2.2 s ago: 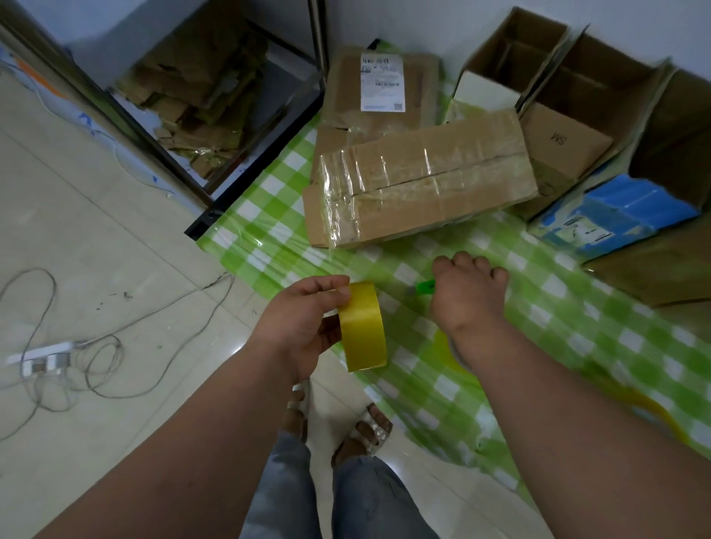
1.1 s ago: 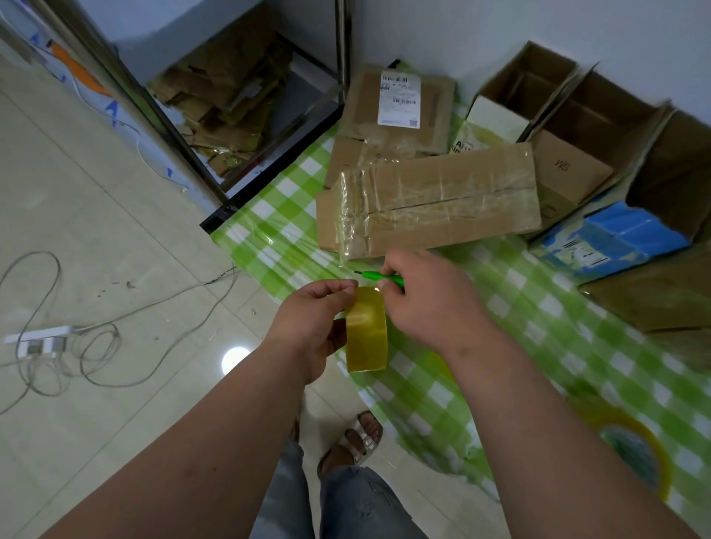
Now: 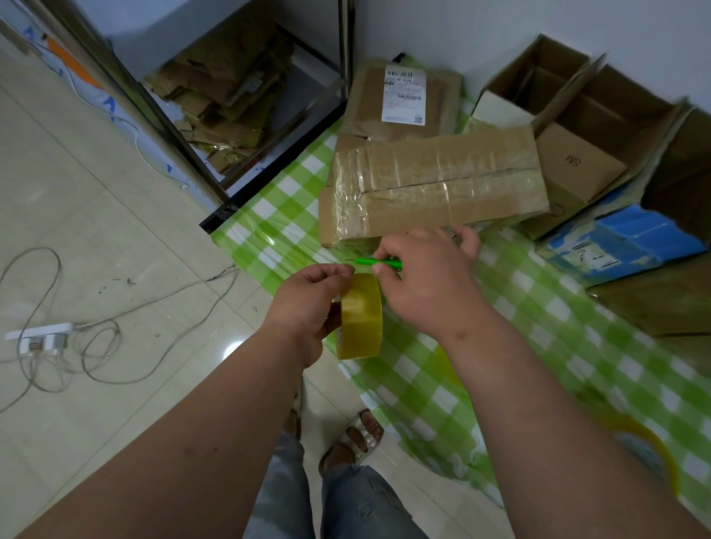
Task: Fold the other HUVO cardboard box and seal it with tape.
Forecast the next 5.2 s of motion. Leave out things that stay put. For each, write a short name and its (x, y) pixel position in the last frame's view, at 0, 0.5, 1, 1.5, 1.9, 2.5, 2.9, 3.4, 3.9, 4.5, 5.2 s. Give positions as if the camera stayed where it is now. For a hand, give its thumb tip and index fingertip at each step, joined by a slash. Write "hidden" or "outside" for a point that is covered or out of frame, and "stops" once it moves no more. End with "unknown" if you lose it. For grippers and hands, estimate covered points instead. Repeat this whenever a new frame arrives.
yellow packing tape roll: (360, 317) (366, 315) (355, 317) (346, 329) (343, 327) (321, 335) (331, 303) (350, 298) (352, 299) (333, 299) (327, 309)
green utility knife: (383, 263) (383, 264) (391, 263) (407, 263) (416, 290) hidden hidden hidden hidden hidden (437, 306)
left hand: (352, 276)/(355, 271) (356, 270)/(357, 269) (358, 279)/(352, 275) (355, 286)/(354, 284) (354, 279)/(349, 282) (341, 288)/(336, 289) (341, 280)/(339, 284) (344, 279)/(346, 285) (350, 279)/(348, 288) (333, 271)/(331, 280) (336, 283)/(333, 289)
right hand: (375, 261)/(375, 261) (376, 262)/(375, 264) (388, 263)/(387, 264) (409, 265)/(406, 259) (414, 290)/(417, 268) (371, 240)/(387, 191) (359, 241)/(387, 191) (356, 244)/(387, 191) (339, 241)/(385, 191) (332, 232)/(388, 196) (337, 234)/(382, 212)

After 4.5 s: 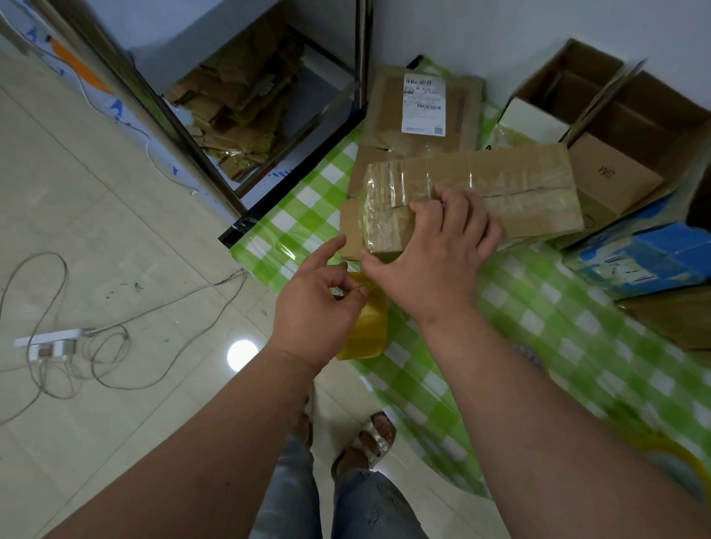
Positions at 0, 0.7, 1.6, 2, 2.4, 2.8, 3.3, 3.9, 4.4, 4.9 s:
yellow packing tape roll: (364, 320) (359, 331) (373, 333) (364, 353) (364, 362) (407, 365) (456, 316) (449, 302) (412, 295) (385, 284)
HUYO cardboard box: (471, 200) (476, 203) (446, 232) (449, 272) (480, 280) (534, 258) (541, 235) (534, 233) (509, 237) (533, 231)
left hand: (364, 290)/(362, 301) (367, 303)/(365, 311) (371, 292)/(363, 302) (364, 306)/(348, 319) (378, 301)/(364, 320) (409, 301)/(395, 318) (452, 275)/(450, 282) (448, 263)/(445, 269) (407, 247)/(406, 251) (386, 234)/(378, 236)
right hand: (362, 250)/(418, 212) (367, 252)/(412, 228) (535, 244)/(559, 232) (634, 252)/(547, 280) (594, 325)/(537, 314) (618, 364)/(670, 282) (546, 326)/(599, 299) (557, 321)/(593, 313) (543, 304)/(561, 325) (530, 306)/(552, 317)

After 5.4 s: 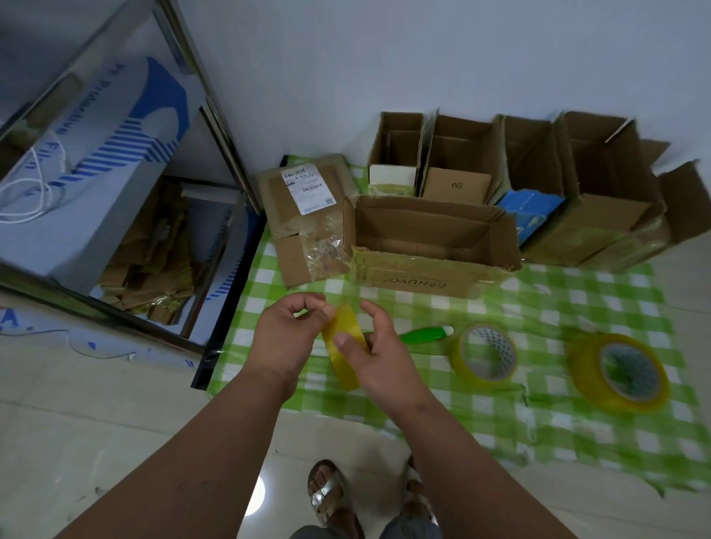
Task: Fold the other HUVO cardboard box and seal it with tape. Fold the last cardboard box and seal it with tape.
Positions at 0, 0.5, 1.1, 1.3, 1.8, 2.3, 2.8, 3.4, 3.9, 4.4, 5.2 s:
yellow packing tape roll: (345, 348) (336, 356) (338, 343) (344, 343) (391, 300) (411, 307) stops
PROYA cardboard box with white label: (311, 219) (311, 219) (311, 219) (311, 219) (311, 219) (309, 215) (299, 195) (263, 210) (327, 254) (300, 321) (291, 307)
left hand: (329, 307)/(328, 311) (315, 299)/(318, 299) (324, 317)/(323, 310) (328, 300)/(329, 305) (304, 291)/(297, 277) (293, 263)/(272, 263) (269, 223)/(271, 221) (236, 224)/(224, 212) (234, 248)/(207, 243) (180, 263)/(187, 277) (230, 263)/(226, 283)
right hand: (335, 331)/(357, 296) (338, 316)/(334, 321) (331, 324)/(329, 330) (333, 313)/(336, 310) (368, 311)/(362, 278) (348, 302)/(354, 290) (343, 278)/(360, 255) (272, 302)/(300, 225) (367, 279)/(359, 254) (378, 331)/(370, 307) (332, 342)/(354, 291)

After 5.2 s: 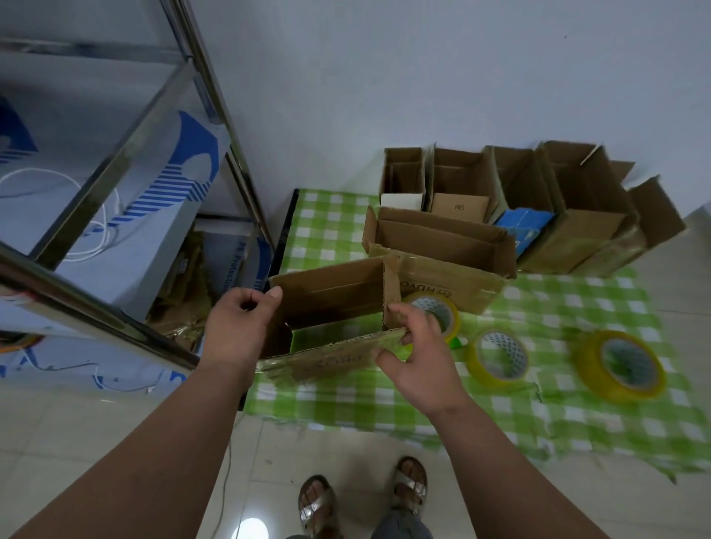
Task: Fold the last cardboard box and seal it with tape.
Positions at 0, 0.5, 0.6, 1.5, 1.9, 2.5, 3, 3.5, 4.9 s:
yellow packing tape roll: (429, 318) (429, 318) (429, 318) (429, 318) (429, 318) (429, 318) (429, 318) (429, 321) (349, 289)
PROYA cardboard box with white label: (331, 320) (328, 323) (326, 322) (325, 321) (327, 324) (330, 324) (334, 328) (337, 322) (321, 330)
left hand: (274, 285)/(269, 304) (287, 300)/(290, 302) (291, 296)/(292, 301) (270, 335)/(270, 267) (280, 318)/(274, 299) (299, 319)/(271, 287) (299, 327)/(301, 312) (308, 327)/(310, 324) (320, 311)/(315, 317)
right hand: (370, 349)/(386, 303) (372, 359)/(370, 314) (370, 355)/(367, 317) (367, 328)/(369, 263) (378, 314)/(374, 301) (373, 320)/(375, 293) (435, 342)/(433, 321) (427, 345)/(416, 332) (336, 314)/(337, 305)

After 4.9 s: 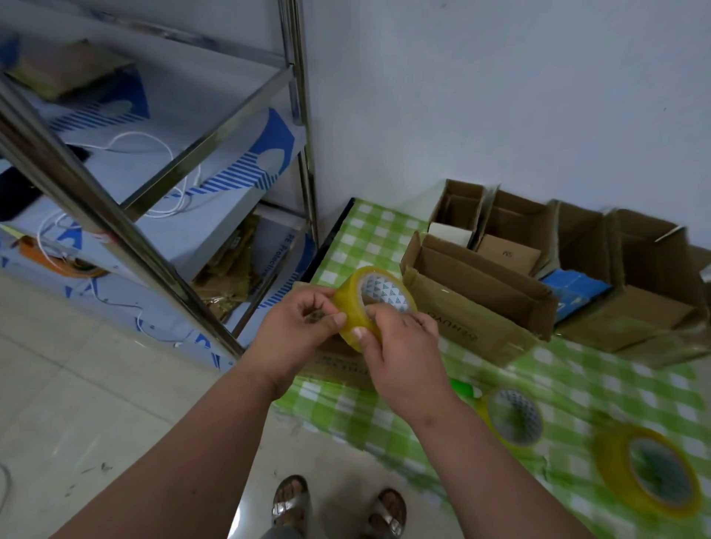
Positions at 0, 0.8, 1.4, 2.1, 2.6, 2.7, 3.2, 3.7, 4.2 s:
yellow packing tape roll: (374, 306) (353, 308) (386, 309) (377, 296) (378, 292) (379, 292) (385, 294) (406, 304) (459, 320)
PROYA cardboard box with white label: (331, 350) (331, 350) (331, 350) (331, 350) (341, 324) (341, 325) (349, 321) (354, 324) (362, 327)
left hand: (343, 318)/(337, 322) (282, 286)/(281, 295) (263, 296)/(259, 301) (270, 308)/(268, 309) (281, 309)/(279, 310) (275, 312)/(284, 313) (328, 312)/(317, 279) (355, 369)/(321, 280) (355, 365)/(320, 275)
right hand: (356, 325)/(359, 317) (341, 307)/(365, 303) (370, 330)/(373, 286) (380, 311)/(376, 271) (377, 313)/(372, 270) (375, 312)/(373, 267) (384, 298)/(386, 290) (397, 291)/(421, 311) (435, 303)/(443, 316)

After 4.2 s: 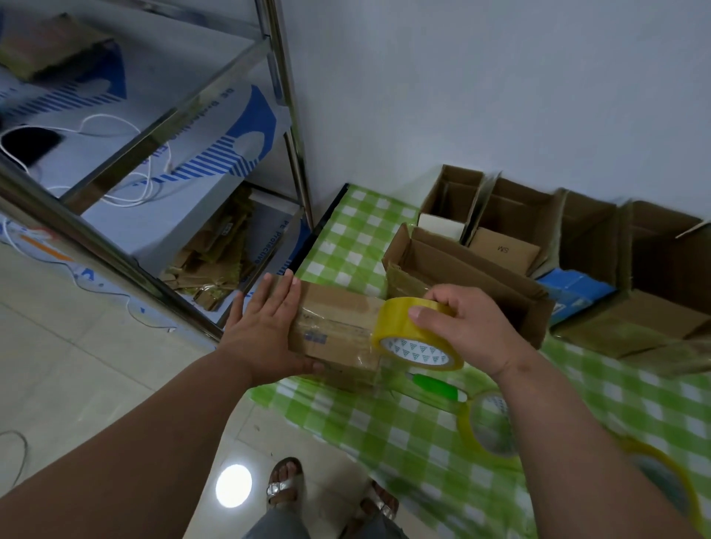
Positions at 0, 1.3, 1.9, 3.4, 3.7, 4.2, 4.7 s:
yellow packing tape roll: (418, 335) (419, 369) (365, 397) stops
green utility knife: (435, 387) (435, 387) (435, 387) (435, 387) (433, 384) (421, 354) (389, 377)
PROYA cardboard box with white label: (320, 333) (329, 330) (335, 308) (339, 293) stops
left hand: (325, 367)/(291, 272) (303, 299)/(267, 287) (334, 302)/(292, 237) (341, 339)/(311, 363) (347, 362)/(329, 363) (345, 371)/(349, 365) (348, 373)/(346, 372)
right hand: (407, 307)/(417, 321) (405, 353)/(418, 364) (364, 388)/(364, 386) (391, 398)/(390, 390) (452, 398)/(448, 375) (424, 363)/(424, 355) (382, 381)/(381, 368)

